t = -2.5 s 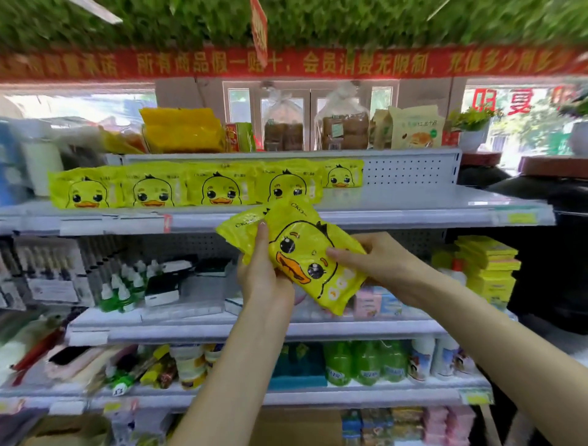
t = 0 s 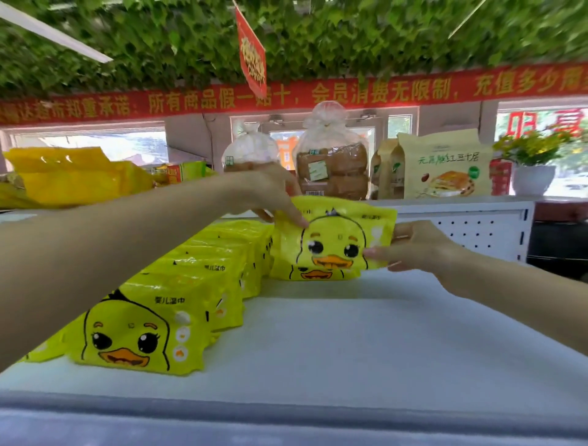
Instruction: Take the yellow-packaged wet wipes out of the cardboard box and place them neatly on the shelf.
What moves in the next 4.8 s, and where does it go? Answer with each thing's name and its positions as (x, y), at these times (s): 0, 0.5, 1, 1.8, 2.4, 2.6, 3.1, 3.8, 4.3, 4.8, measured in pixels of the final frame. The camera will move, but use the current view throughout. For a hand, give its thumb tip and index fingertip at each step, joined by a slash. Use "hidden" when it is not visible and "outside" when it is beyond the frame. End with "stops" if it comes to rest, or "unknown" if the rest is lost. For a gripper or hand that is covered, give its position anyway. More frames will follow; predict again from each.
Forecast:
yellow duck wet wipes pack: (333, 237) (317, 263) (299, 272) hidden hidden hidden hidden hidden hidden hidden
right hand: (363, 255)/(366, 248) (342, 267)/(376, 271) (334, 291)/(356, 236) outside outside outside outside outside outside outside

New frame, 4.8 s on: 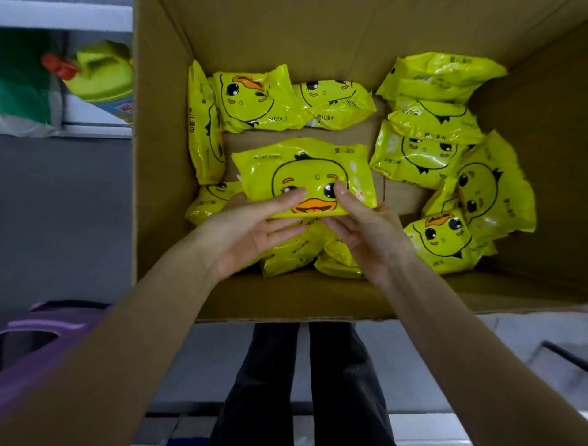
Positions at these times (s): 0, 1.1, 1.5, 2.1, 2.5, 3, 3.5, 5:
yellow duck wet wipes pack: (307, 179) (294, 169) (264, 188) (251, 191) (284, 178) hidden hidden hidden
yellow duck wet wipes pack: (341, 253) (341, 253) (366, 249) (376, 250) (457, 180) hidden hidden hidden
left hand: (307, 191)/(278, 188) (291, 168)/(266, 170) (259, 183)/(248, 187) (249, 189)/(230, 187) (275, 181)/(252, 174) unknown
right hand: (334, 187)/(328, 188) (347, 230)/(368, 239) (357, 257)/(362, 236) (367, 264)/(354, 219) (446, 183)/(418, 152) unknown

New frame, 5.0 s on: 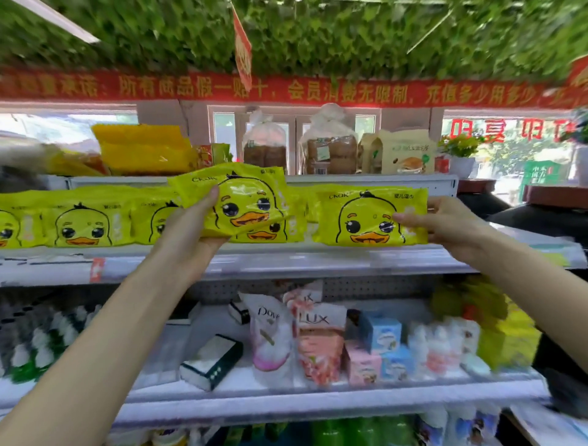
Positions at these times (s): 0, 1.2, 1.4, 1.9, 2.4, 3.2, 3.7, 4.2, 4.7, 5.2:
yellow duck wet wipes pack: (234, 200) (280, 183) (321, 166) (353, 198) (343, 208) (323, 209) hidden hidden hidden hidden
yellow duck wet wipes pack: (369, 217) (344, 204) (344, 204) hidden hidden hidden hidden hidden hidden hidden
left hand: (220, 186)/(224, 184) (267, 170)/(259, 167) (307, 157)/(305, 153) (343, 190)/(324, 178) (329, 204)/(314, 184) (304, 235)/(303, 200) unknown
right hand: (389, 218)/(396, 213) (360, 165)/(364, 169) (363, 169)/(345, 171) (360, 203)/(361, 205) (353, 213)/(372, 209) (314, 263)/(330, 216) outside/(209, 401) outside outside outside

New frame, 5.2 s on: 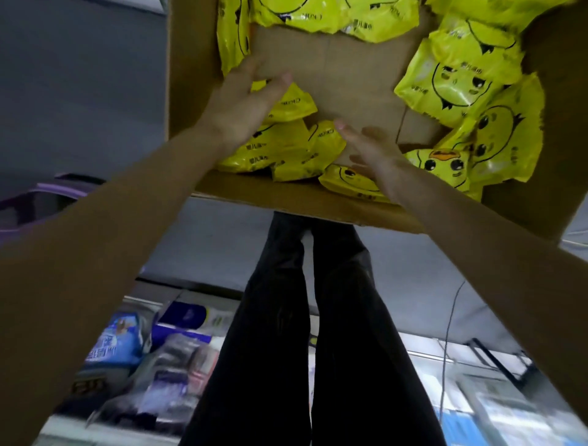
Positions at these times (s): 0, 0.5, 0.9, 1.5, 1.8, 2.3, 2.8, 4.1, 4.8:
yellow duck wet wipes pack: (312, 154) (310, 150) (346, 130) (345, 112) (347, 130) (343, 123) (273, 108) (96, 112) outside
yellow duck wet wipes pack: (283, 101) (283, 101) (283, 101) (283, 101) (283, 101) (283, 101) hidden (268, 105) (469, 35)
left hand: (291, 69)/(269, 54) (282, 69)/(274, 59) (303, 54)/(296, 47) (353, 89)/(346, 101) (357, 109)/(350, 117) (336, 110)/(330, 104) (248, 107)/(245, 96) (96, 109)/(103, 98) (121, 15)/outside
right hand: (334, 118)/(352, 129) (318, 127)/(334, 137) (365, 126)/(369, 113) (388, 72)/(374, 89) (382, 81)/(378, 100) (341, 142)/(338, 147) (321, 126)/(310, 122) (283, 91)/(297, 102) outside

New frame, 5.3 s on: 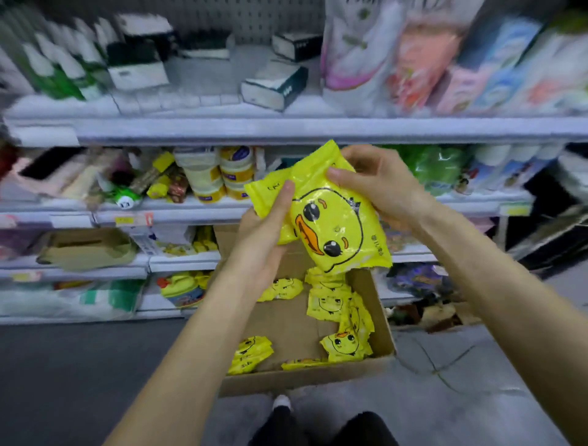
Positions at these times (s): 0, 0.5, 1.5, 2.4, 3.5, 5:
yellow duck wet wipes pack: (272, 198) (442, 98) outside outside outside outside
yellow duck wet wipes pack: (333, 215) outside hidden outside outside outside
left hand: (296, 185)/(302, 187) (508, 69)/(467, 80) outside outside outside outside
right hand: (322, 175)/(327, 169) outside outside outside outside outside

